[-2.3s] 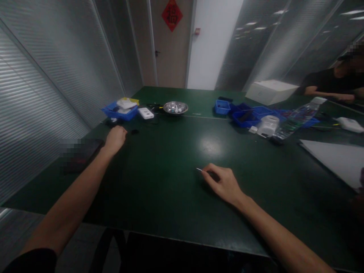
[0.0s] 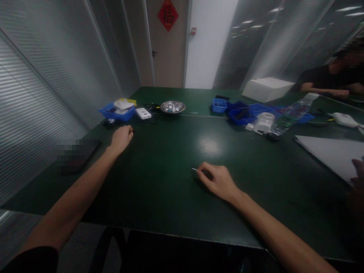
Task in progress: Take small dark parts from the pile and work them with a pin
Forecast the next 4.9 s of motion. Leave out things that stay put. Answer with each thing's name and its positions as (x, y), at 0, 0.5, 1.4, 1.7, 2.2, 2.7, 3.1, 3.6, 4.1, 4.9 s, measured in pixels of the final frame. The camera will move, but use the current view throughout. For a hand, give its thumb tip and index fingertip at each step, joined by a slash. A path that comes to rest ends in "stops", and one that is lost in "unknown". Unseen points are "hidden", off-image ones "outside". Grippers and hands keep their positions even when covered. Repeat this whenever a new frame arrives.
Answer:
thin metal pin: (195, 170) (194, 170) (193, 171) (193, 170) (190, 169) (197, 161) stops
small black round part: (132, 132) (185, 168) (186, 169) (185, 169) (185, 168) (175, 156) (169, 157) (170, 160) (134, 134) (135, 134)
tiny green circuit board: hidden (187, 168) (187, 169) (187, 169) (182, 173) (178, 170) (170, 164) hidden hidden hidden
left hand: (133, 133)/(134, 133) (188, 171)/(190, 168) (189, 173)/(192, 171) (188, 173)/(192, 171) (189, 173)/(191, 170) (175, 160)/(178, 157) (166, 162)/(173, 158) (166, 163)/(172, 161) (136, 135)/(134, 133) (125, 131)/(123, 130)
right hand: (199, 173)/(199, 174) (199, 172)/(199, 175) (198, 173)/(198, 175) (197, 172)/(198, 174) (194, 171)/(194, 172) (201, 164)/(201, 167) stops

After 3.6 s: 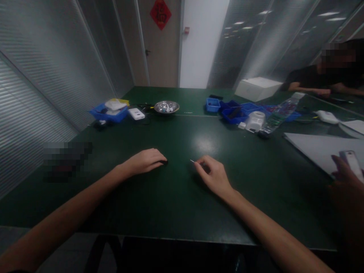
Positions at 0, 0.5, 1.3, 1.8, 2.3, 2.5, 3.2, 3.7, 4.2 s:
small black round part: (164, 162) (126, 135) stops
left hand: (160, 165)/(167, 162) (128, 136)/(126, 134) (118, 132)/(115, 132) (121, 133)/(119, 130) (125, 134)/(123, 132) (128, 134)/(126, 132) (129, 134)/(126, 132) (130, 136)/(130, 135) (130, 136)/(131, 133)

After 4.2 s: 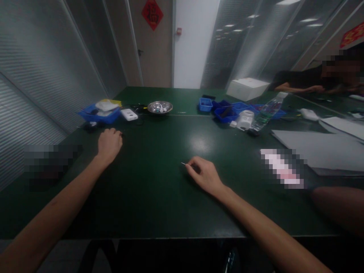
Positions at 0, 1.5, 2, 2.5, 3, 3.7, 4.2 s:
thin metal pin: (184, 164) (184, 164) (183, 165) (184, 169) stops
small black round part: (121, 136) hidden (131, 140) (176, 168) stops
left hand: (122, 138)/(123, 135) (112, 136)/(109, 135) (132, 141)/(131, 140) (177, 172)/(181, 168) stops
right hand: (188, 166)/(189, 168) (188, 167)/(189, 169) (188, 167)/(189, 169) (189, 172)/(190, 173) (187, 172)/(187, 174) (186, 173)/(187, 175) (184, 169)/(185, 171)

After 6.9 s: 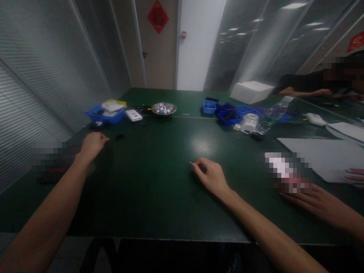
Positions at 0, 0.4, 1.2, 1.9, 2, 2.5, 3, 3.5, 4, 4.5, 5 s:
thin metal pin: (191, 162) (192, 163) (191, 163) (191, 164) (190, 164) (191, 163) (191, 164) (188, 171) (182, 171) (189, 167) (189, 168)
small black round part: (120, 136) (120, 136) (120, 136) (120, 136) (120, 136) (120, 136) (124, 137) (179, 169) (178, 171) (169, 162) (126, 135)
right hand: (194, 165)/(195, 168) (194, 165)/(195, 168) (194, 166)/(195, 169) (194, 166)/(195, 169) (194, 166)/(195, 169) (194, 166)/(195, 169) (193, 166)/(195, 169) (191, 173)/(192, 175) (186, 173)/(188, 175) (193, 169)/(194, 172) (193, 170)/(194, 172)

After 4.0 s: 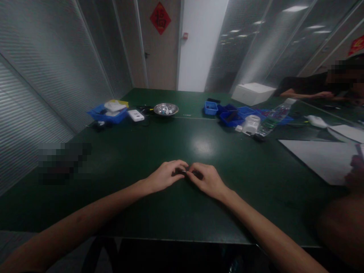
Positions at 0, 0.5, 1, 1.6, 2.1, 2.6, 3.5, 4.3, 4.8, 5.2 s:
thin metal pin: (185, 172) (192, 168) (192, 169) (191, 169) (192, 170) (192, 169) (192, 170) (190, 173) stops
small black round part: (181, 171) (172, 163) (128, 136) (128, 136) (128, 136) (128, 136) (129, 134) (184, 170) stops
left hand: (185, 178)/(191, 169) (173, 167)/(179, 161) (127, 140)/(129, 135) (122, 135)/(123, 131) (128, 135)/(128, 130) (131, 136)/(129, 131) (129, 133)/(129, 131) (183, 174)/(190, 166) (184, 176)/(187, 174) (184, 176)/(186, 174)
right hand: (189, 174)/(191, 176) (196, 170)/(197, 172) (196, 171)/(197, 173) (195, 171)/(196, 174) (195, 172)/(196, 174) (195, 172)/(196, 174) (195, 172)/(196, 174) (194, 175)/(195, 177) (193, 177)/(194, 178) (191, 176)/(194, 177)

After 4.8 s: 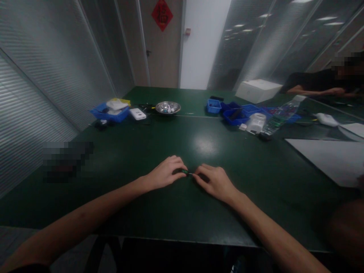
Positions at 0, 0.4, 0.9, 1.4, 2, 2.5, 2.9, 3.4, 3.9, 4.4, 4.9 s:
thin metal pin: (191, 174) (190, 173) (190, 173) (190, 173) (190, 175) (191, 174) (190, 175) (188, 174) (191, 168) (204, 159) (202, 159)
small black round part: (185, 172) (184, 172) (184, 172) (183, 172) (184, 173) (184, 173) (183, 173) (184, 173) (183, 174) (187, 175) (149, 141)
left hand: (187, 176)/(189, 173) (186, 176)/(189, 174) (188, 177)/(189, 174) (188, 177)/(189, 175) (187, 177)/(188, 175) (187, 177)/(188, 175) (187, 177)/(187, 175) (186, 178)/(189, 176) (187, 179)/(193, 155) (189, 181)/(190, 176) (149, 146)/(151, 143)
right hand: (196, 176)/(197, 178) (194, 175)/(197, 176) (194, 176)/(197, 176) (195, 176)/(197, 176) (194, 178)/(198, 179) (195, 177)/(197, 179) (194, 178)/(196, 180) (191, 176)/(193, 177) (195, 170)/(198, 173) (206, 160)/(209, 165) (205, 161)/(207, 166)

